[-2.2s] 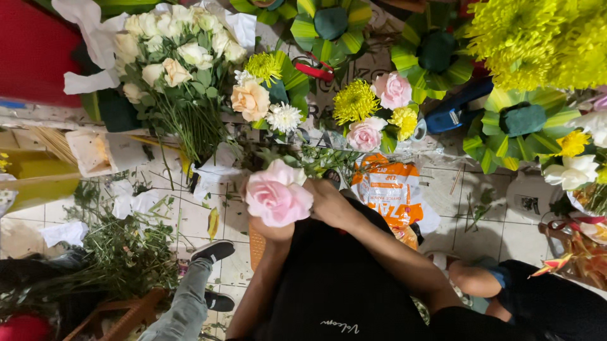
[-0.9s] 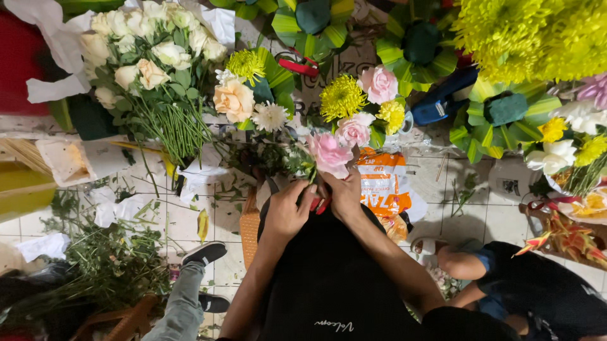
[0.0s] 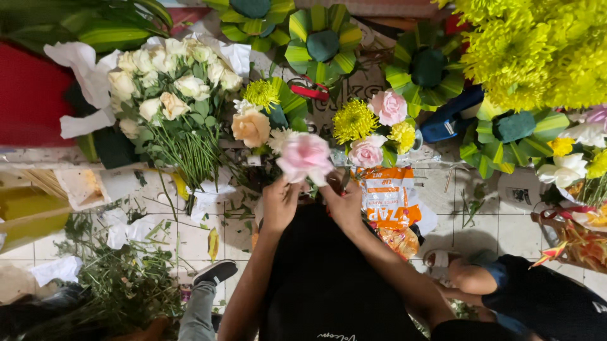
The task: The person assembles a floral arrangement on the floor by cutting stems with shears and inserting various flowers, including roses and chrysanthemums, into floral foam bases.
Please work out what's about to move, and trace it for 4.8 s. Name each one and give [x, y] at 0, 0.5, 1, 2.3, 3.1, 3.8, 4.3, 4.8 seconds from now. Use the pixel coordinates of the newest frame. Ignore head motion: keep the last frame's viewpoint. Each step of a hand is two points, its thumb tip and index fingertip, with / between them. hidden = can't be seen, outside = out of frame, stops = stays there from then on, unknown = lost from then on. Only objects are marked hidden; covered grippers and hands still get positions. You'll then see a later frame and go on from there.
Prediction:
pink rose: [305, 159] [255, 155] [278, 182] [298, 150] [298, 101] [287, 108] [292, 110] [290, 113]
red-handled shears: [340, 189] [305, 204] hidden [304, 95] [304, 95] [304, 95] [304, 95] [305, 125]
left hand: [299, 181]/[306, 171] [279, 157]/[263, 144] [284, 172]/[269, 171] [280, 158]/[285, 153] [232, 134]/[236, 130] [236, 132]/[244, 127] [231, 146]/[241, 142] [247, 145]/[230, 129]
right hand: [317, 173]/[321, 188] [315, 166]/[291, 167] [301, 168]/[292, 144] [291, 165]/[299, 133] [291, 112]/[300, 93] [282, 118]/[286, 104] [283, 133]/[284, 124] [311, 156]/[311, 151]

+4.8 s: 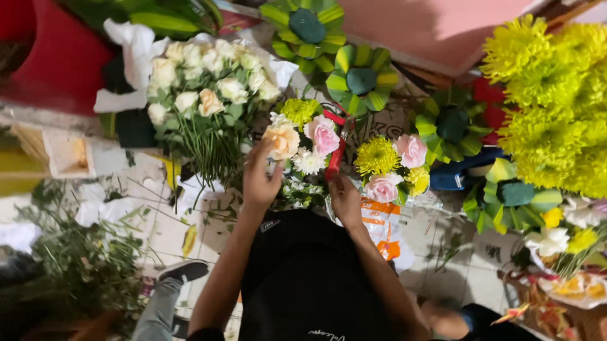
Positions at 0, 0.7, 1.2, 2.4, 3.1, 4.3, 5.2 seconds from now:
pink rose: [322, 135] [322, 135] [327, 150] [359, 209] [341, 163] [356, 165] [356, 165]
red-handled shears: [338, 153] [346, 145] [357, 147] [344, 130] [274, 123] [255, 161] [218, 183]
small flower arrangement with peach rose: [300, 137] [301, 142] [308, 145] [333, 193] [322, 152] [338, 151] [338, 151]
yellow chrysanthemum stem: hidden hidden hidden hidden hidden outside [65, 203]
left hand: [281, 160]/[270, 142] [253, 140]/[263, 134] [271, 144]/[279, 138] [321, 150]/[308, 141] [274, 141]/[266, 134] [264, 180]/[258, 165] outside
right hand: [332, 181]/[333, 176] [323, 153]/[322, 146] [326, 168]/[323, 158] [329, 222]/[327, 219] [310, 183]/[314, 187] [299, 203]/[294, 202] [198, 151]/[197, 168]

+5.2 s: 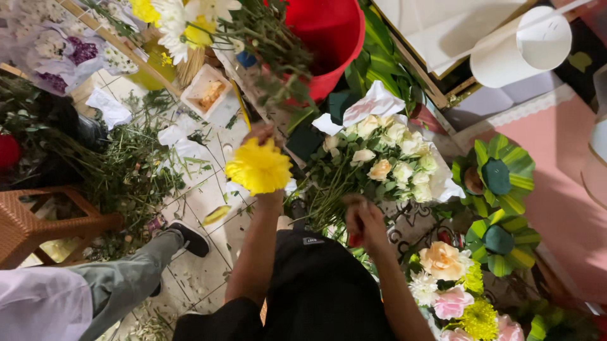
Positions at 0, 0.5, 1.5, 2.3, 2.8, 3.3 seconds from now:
red-handled shears: [356, 233] [286, 132] [373, 244] [366, 278] [364, 292] [538, 256]
yellow chrysanthemum stem: [258, 167] [253, 163] [322, 239] [327, 233] [349, 222] [399, 223]
left hand: [236, 139]/[224, 130] [207, 176]/[182, 177] [326, 231]/[328, 227] [343, 251]/[345, 247] [351, 223]/[345, 213] [394, 231]/[397, 224]
right hand: [363, 200]/[348, 209] [292, 130]/[277, 139] [363, 238]/[364, 244] [356, 271]/[354, 260] [359, 281]/[360, 273] [511, 254]/[525, 258]

